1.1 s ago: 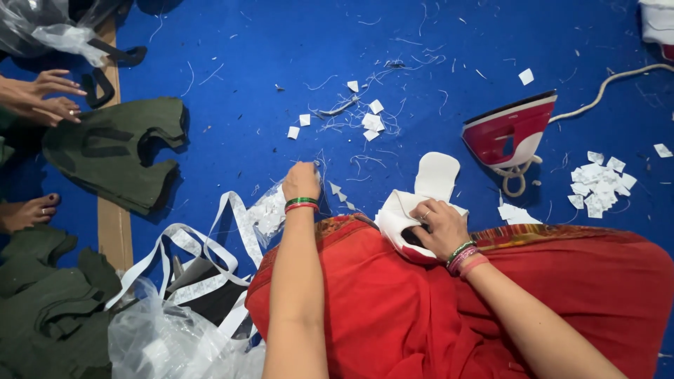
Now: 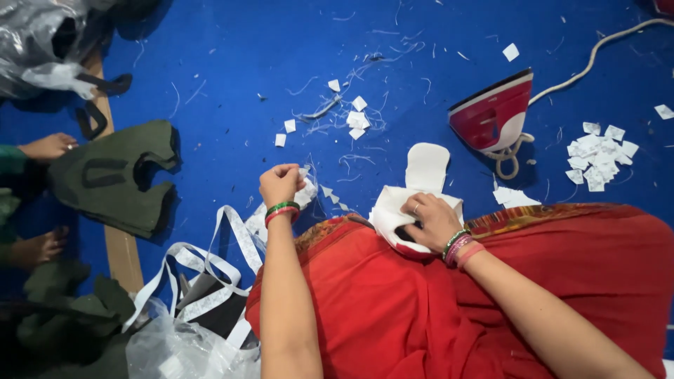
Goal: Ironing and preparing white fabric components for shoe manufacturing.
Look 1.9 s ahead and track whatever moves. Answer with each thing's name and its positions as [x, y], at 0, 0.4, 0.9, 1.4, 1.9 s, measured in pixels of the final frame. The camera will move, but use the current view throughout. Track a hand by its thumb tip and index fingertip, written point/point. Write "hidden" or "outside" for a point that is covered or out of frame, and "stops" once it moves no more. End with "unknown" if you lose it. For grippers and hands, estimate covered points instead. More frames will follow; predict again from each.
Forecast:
red and white clothes iron: [493, 116] [493, 116] [493, 116] [493, 116] [482, 105]
small white square label: hidden [384, 148] [403, 157] [422, 166] [424, 158]
left hand: [294, 169]/[296, 165] [376, 150]/[377, 146] [420, 154]/[420, 153] [412, 184]/[420, 159] [412, 176]/[421, 156]
right hand: [404, 227]/[405, 212] [413, 201]/[419, 169] [410, 215]/[430, 163] [422, 213]/[430, 166] [481, 131]/[501, 118]

